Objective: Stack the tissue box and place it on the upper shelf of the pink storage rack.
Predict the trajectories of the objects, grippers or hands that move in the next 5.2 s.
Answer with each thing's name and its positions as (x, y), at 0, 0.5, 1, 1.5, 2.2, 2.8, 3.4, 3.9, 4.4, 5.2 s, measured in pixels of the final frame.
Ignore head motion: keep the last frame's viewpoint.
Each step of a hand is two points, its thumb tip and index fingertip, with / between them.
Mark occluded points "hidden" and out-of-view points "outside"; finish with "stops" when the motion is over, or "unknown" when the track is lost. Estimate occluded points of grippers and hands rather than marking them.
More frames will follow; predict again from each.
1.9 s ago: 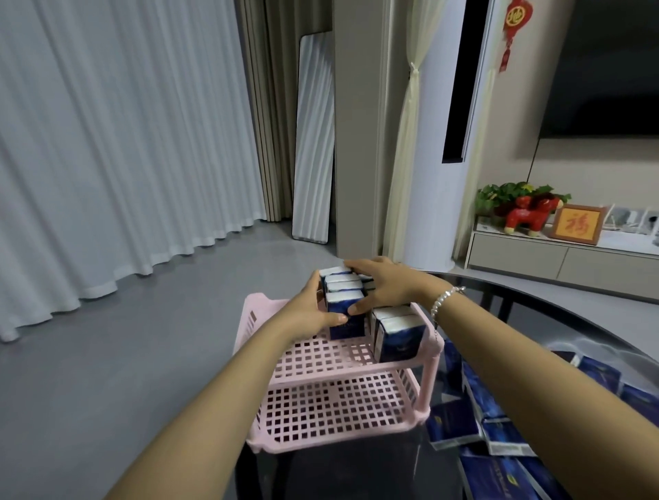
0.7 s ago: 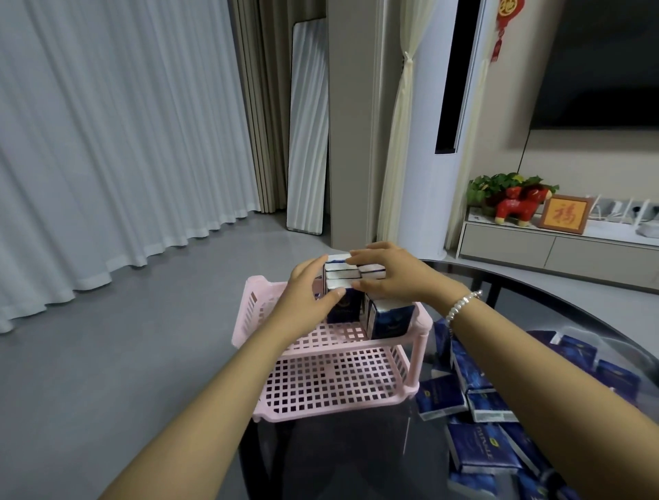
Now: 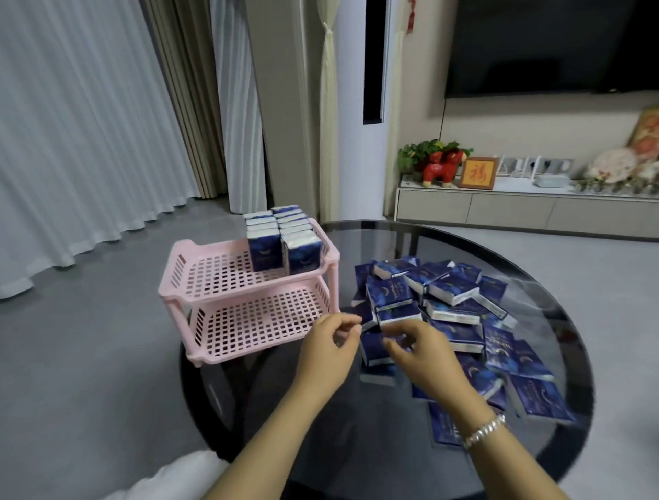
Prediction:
stack of blue tissue packs: (377, 347) (374, 349) (326, 354) (321, 356) (355, 365) (386, 385) (368, 383) (385, 386) (364, 380) (332, 356)
blue tissue pack: hidden (378, 374) (368, 358) (377, 355) (356, 361) (388, 383) (370, 383) hidden hidden hidden
blue tissue pack: (449, 425) (449, 425) (449, 425) (449, 425) (449, 425) (459, 440) (428, 430) (393, 401) (366, 401) (333, 378)
left hand: (356, 327)/(363, 321) (366, 350)/(356, 338) (327, 360)/(323, 354) (324, 359)/(319, 343) (358, 355)/(356, 352) (385, 374)/(382, 373) (368, 368)/(369, 362) (364, 357)/(368, 350) (374, 384)/(351, 342) (334, 365)/(316, 316)
right hand: (382, 334)/(378, 322) (395, 358)/(395, 340) (363, 362)/(384, 333) (365, 358)/(384, 327) (367, 359)/(377, 367) (449, 426)/(454, 389) (423, 408)/(431, 380) (386, 368)/(383, 351) (380, 389)/(373, 349) (343, 358)/(334, 310)

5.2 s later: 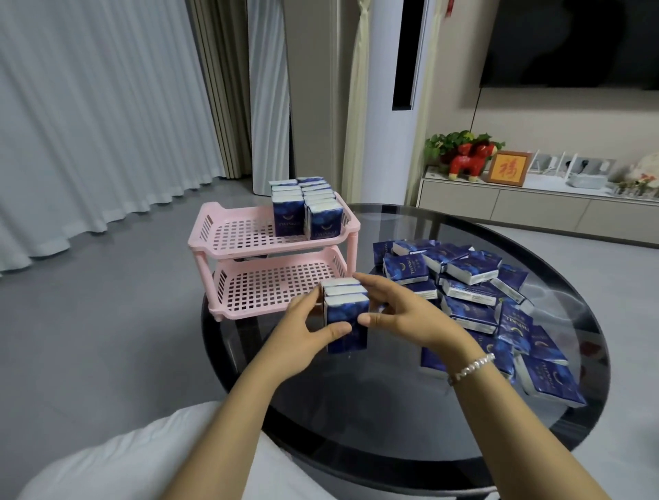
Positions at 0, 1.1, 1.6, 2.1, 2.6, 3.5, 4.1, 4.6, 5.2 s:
stack of blue tissue packs: (346, 314) (292, 219) stops
stack of blue tissue packs: hidden hidden hidden hidden (483, 349) (423, 348) (390, 348) (382, 356) (374, 344)
blue tissue pack: hidden hidden hidden hidden hidden (471, 360) (446, 390) (414, 357) (377, 342)
left hand: (348, 322)/(333, 276) (294, 221)/(282, 192) (296, 223)/(283, 187) (326, 225)/(334, 214) (445, 326)/(445, 317) (417, 350)/(401, 345) (389, 342)/(381, 330) (386, 329)/(389, 330) (370, 330)/(369, 328)
right hand: (356, 316)/(351, 272) (296, 214)/(296, 183) (291, 203)/(285, 189) (359, 232)/(352, 222) (497, 348)/(497, 335) (460, 358)/(471, 331) (433, 380)/(449, 373) (407, 343)/(415, 319) (388, 326)/(372, 307)

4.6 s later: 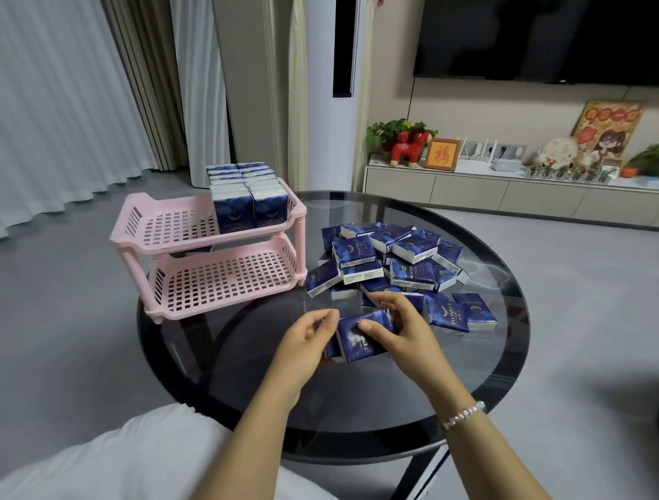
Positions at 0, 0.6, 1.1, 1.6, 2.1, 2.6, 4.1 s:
stack of blue tissue packs: (335, 338) (327, 327) (277, 317) (283, 319) (313, 315) stops
blue tissue pack: (366, 335) (330, 325) (279, 315) (286, 317) hidden hidden hidden
blue tissue pack: (345, 355) (345, 355) (333, 339) (336, 325) (320, 313) (313, 311) (312, 313)
blue tissue pack: hidden hidden hidden hidden hidden (373, 333) (355, 300)
left hand: (338, 311)/(341, 312) (322, 314)/(322, 312) (278, 305)/(275, 306) (279, 304)/(267, 289) (304, 294)/(298, 286) (307, 305)/(294, 291) (310, 305)/(289, 288)
right hand: (358, 322)/(365, 298) (339, 308)/(323, 291) (327, 341)/(324, 307) (330, 311)/(329, 303) (313, 294)/(311, 279) (371, 316)/(367, 304) (369, 295)/(365, 268)

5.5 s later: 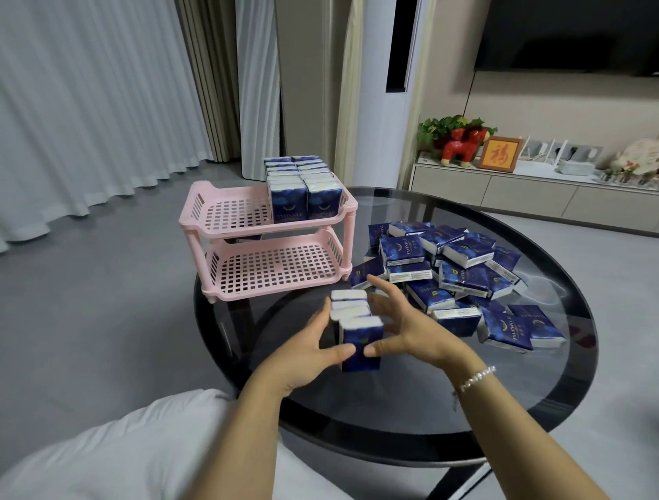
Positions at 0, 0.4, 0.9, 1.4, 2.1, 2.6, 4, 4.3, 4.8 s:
stack of blue tissue packs: (356, 330) (355, 332) (345, 316) (262, 206) (249, 189) stops
blue tissue pack: (361, 343) (358, 352) (349, 328) (266, 218) (250, 199) (256, 199) hidden hidden hidden
left hand: (362, 348)/(335, 294) (353, 358)/(326, 297) (353, 336)/(335, 274) (262, 219)/(252, 165) (248, 201)/(235, 157) (250, 201)/(238, 155) (266, 167)/(273, 152) (322, 207)/(331, 200) (371, 265)/(371, 254)
right hand: (367, 353)/(362, 280) (367, 363)/(359, 288) (358, 331)/(342, 273) (275, 218)/(263, 168) (250, 195)/(248, 154) (250, 185)/(246, 163) (286, 169)/(278, 153) (355, 218)/(348, 201) (413, 262)/(422, 247)

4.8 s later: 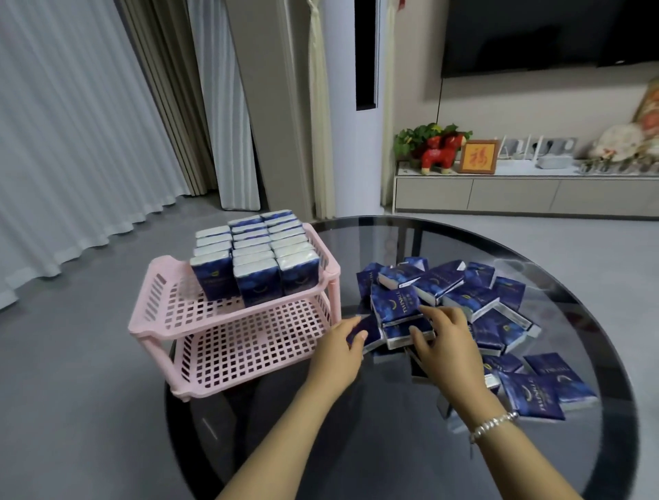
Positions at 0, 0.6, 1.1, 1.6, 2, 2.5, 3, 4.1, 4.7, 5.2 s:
stack of blue tissue packs: (366, 333) (375, 348) (344, 395) (341, 380) (355, 393) (349, 387) (365, 384) (373, 379) (388, 384) (360, 368)
blue tissue pack: (396, 304) (387, 311) (384, 321) (377, 373) (387, 377) (376, 381) (371, 383) (377, 377) hidden hidden
blue tissue pack: (531, 396) (531, 396) (531, 396) (531, 396) (531, 396) (531, 396) (531, 396) (448, 385) (399, 378) (366, 364)
left hand: (365, 332)/(363, 314) (387, 356)/(367, 327) (355, 382)/(340, 368) (335, 367)/(343, 353) (355, 401)/(340, 349) (344, 379)/(359, 361) (370, 386)/(369, 363) (370, 379)/(364, 368) (379, 384)/(373, 370) (360, 366)/(352, 358)
right hand: (412, 326)/(420, 304) (387, 316)/(389, 283) (382, 324)/(392, 307) (379, 376)/(379, 364) (393, 375)/(382, 353) (384, 379)/(377, 361) (378, 382)/(376, 371) (447, 382)/(450, 380) (406, 380)/(402, 386) (411, 333)/(422, 326)

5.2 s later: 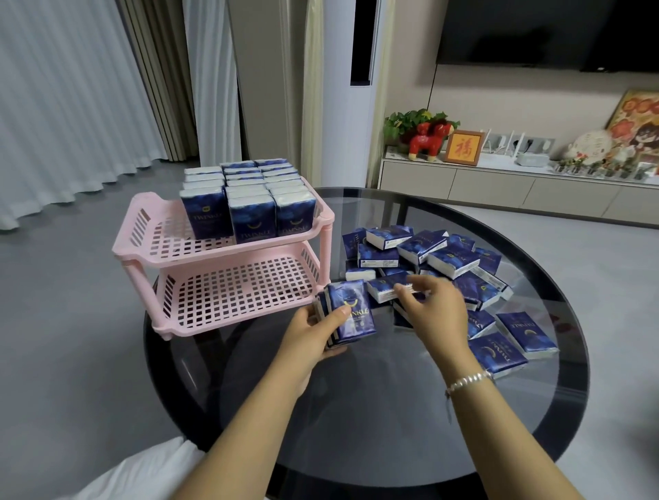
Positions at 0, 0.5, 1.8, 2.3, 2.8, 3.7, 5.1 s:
stack of blue tissue packs: (346, 312) (339, 311) (306, 347) (286, 370) (282, 365) (142, 188) (171, 208)
blue tissue pack: (389, 288) (390, 279) (315, 353) (294, 395) (287, 389) (136, 194) (163, 212)
left hand: (347, 308)/(339, 304) (342, 306)/(332, 301) (317, 365)/(291, 318) (293, 414)/(249, 317) (285, 390)/(260, 317) (132, 194)/(120, 139) (172, 216)/(155, 157)
right hand: (397, 281)/(407, 278) (373, 284)/(394, 259) (322, 358)/(310, 305) (307, 409)/(284, 315) (297, 379)/(274, 312) (143, 184)/(133, 132) (169, 208)/(156, 159)

